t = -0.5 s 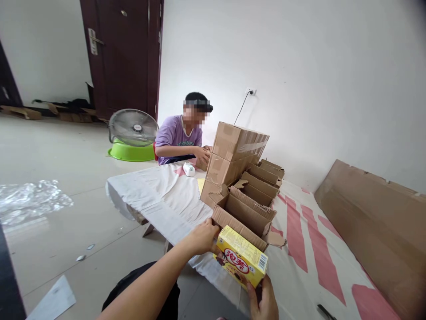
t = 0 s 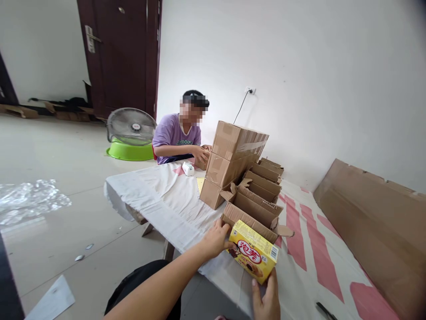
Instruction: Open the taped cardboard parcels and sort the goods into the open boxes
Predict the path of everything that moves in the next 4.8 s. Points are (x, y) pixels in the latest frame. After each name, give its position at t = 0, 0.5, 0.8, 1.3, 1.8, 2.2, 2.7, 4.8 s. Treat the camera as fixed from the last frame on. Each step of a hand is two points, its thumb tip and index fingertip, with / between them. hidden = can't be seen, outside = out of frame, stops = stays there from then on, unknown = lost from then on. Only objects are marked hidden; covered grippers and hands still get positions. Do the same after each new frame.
yellow snack box: (253, 252) (246, 248) (242, 240) (246, 234) (249, 232) (248, 234) (260, 233) (260, 233)
small taped cardboard parcel: (202, 158) (202, 158) (202, 158) (202, 158) (202, 158) (202, 158) (202, 158) (211, 244)

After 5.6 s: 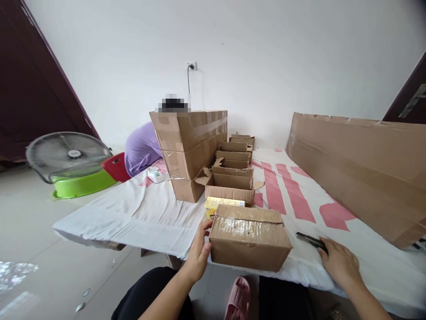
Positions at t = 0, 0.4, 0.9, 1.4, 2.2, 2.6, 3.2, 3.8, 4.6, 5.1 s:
small taped cardboard parcel: (249, 237) (246, 238) (242, 249) (245, 246) (249, 242) (249, 242) (241, 241) (237, 239) (233, 234) (234, 234)
green utility knife: (314, 242) (296, 209) (237, 211) (248, 216) (286, 220) (293, 218) (300, 239) hidden hidden hidden
left hand: (210, 241)/(214, 221) (225, 253)/(214, 216) (223, 253)/(216, 211) unknown
right hand: (320, 244)/(320, 238) (300, 215)/(297, 203) (247, 210)/(234, 205) (261, 212)/(245, 210) (306, 221)/(282, 217) (308, 221)/(295, 211) (306, 240)/(298, 237) (247, 216)/(241, 214) (242, 218)/(235, 218) (242, 219)/(234, 225)

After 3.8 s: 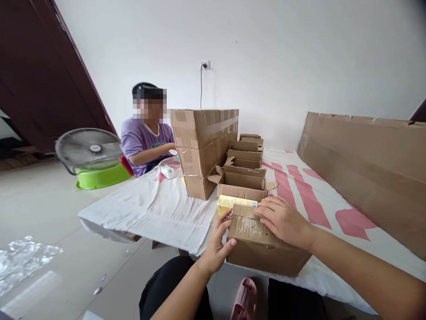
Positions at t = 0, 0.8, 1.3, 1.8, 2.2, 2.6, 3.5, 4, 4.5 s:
right hand: (262, 218)/(256, 215) (257, 219)/(248, 218) (256, 220)/(248, 225) (253, 219)/(245, 224) (252, 221)/(244, 220) (256, 221)/(242, 219) (252, 219)/(250, 225) (251, 222)/(251, 227) (248, 224)/(248, 225)

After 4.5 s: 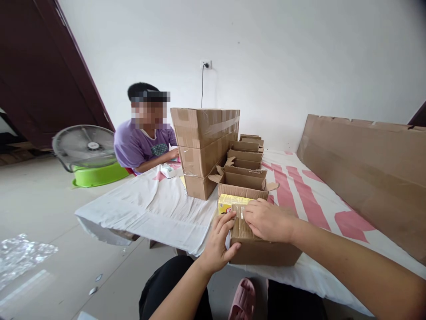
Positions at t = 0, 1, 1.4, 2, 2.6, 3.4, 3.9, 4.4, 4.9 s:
red snack packet: hidden hidden hidden hidden hidden hidden (267, 235) (267, 235) (258, 237)
left hand: (239, 242)/(238, 225) (239, 241)/(238, 223) (239, 241)/(238, 223) (239, 242)/(239, 223) (237, 238)/(238, 221) (236, 237)/(237, 221) (236, 245)/(243, 246) (242, 257)/(244, 246) (239, 259)/(231, 209)
right hand: (249, 225)/(248, 226) (249, 218)/(250, 222) (253, 208)/(252, 212) (260, 203)/(260, 206) (371, 264)/(369, 267) (372, 314)/(368, 313) (363, 302)/(371, 315) (341, 247)/(334, 246) (263, 244)/(254, 235)

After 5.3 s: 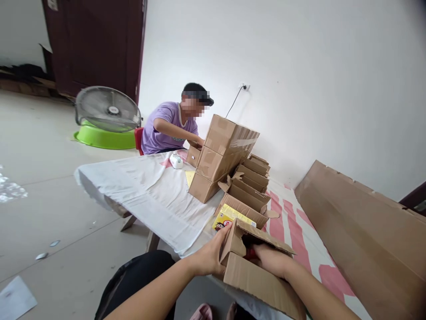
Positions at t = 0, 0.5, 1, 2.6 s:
small taped cardboard parcel: (260, 265) (249, 255) outside outside
red snack packet: (252, 254) (285, 243) (284, 205) (299, 315)
left hand: (229, 276)/(231, 222) (222, 272)/(221, 219) (257, 193)/(258, 192) outside/(295, 300)
right hand: (249, 261)/(246, 258) (291, 234)/(281, 228) (304, 219)/(295, 199) outside/(297, 285)

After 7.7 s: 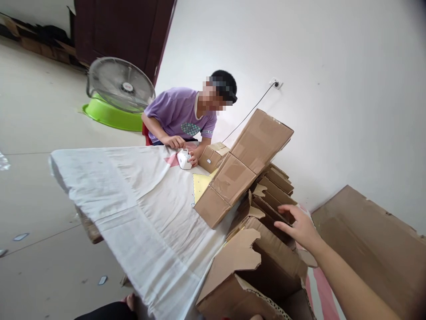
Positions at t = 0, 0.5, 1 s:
right hand: (273, 225)/(273, 211) (266, 215)/(268, 212) (272, 213)/(274, 210)

